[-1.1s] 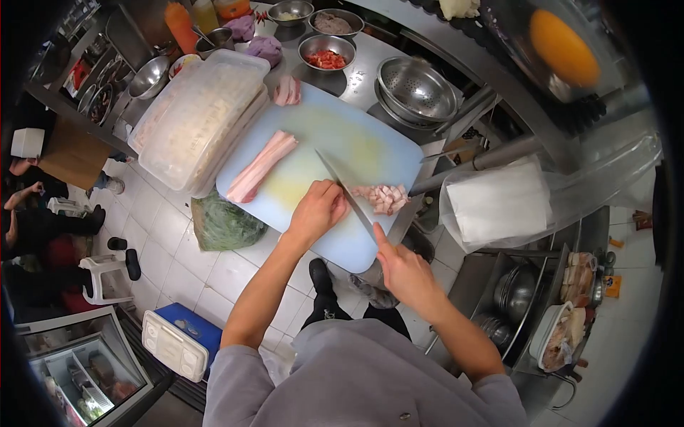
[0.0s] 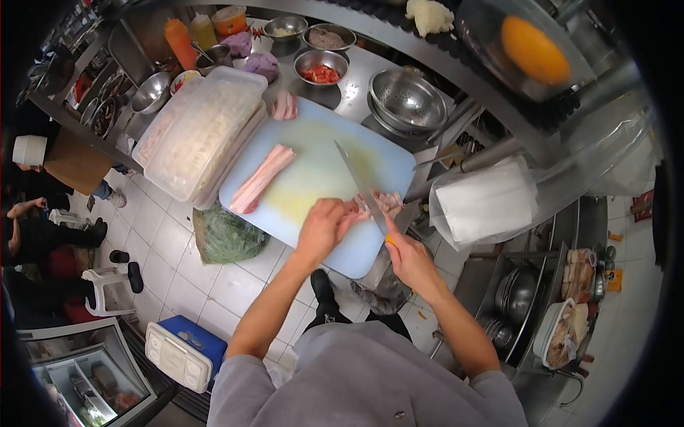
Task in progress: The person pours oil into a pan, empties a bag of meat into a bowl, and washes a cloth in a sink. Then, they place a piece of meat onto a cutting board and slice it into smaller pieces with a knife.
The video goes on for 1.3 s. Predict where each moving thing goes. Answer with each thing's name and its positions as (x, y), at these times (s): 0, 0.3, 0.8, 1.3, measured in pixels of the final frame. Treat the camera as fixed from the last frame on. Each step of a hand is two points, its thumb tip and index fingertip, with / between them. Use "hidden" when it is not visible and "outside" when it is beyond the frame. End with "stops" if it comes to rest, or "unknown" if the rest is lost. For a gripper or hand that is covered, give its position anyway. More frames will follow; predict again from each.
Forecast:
chef's knife with yellow handle: (367, 196) (361, 211) (349, 190) (346, 203)
left hand: (352, 218)/(351, 207) (354, 219)/(352, 216) (353, 219)/(352, 214) (346, 225)/(344, 220)
right hand: (388, 247)/(389, 217) (385, 268)/(383, 238) (368, 243)/(368, 214) (364, 257)/(363, 230)

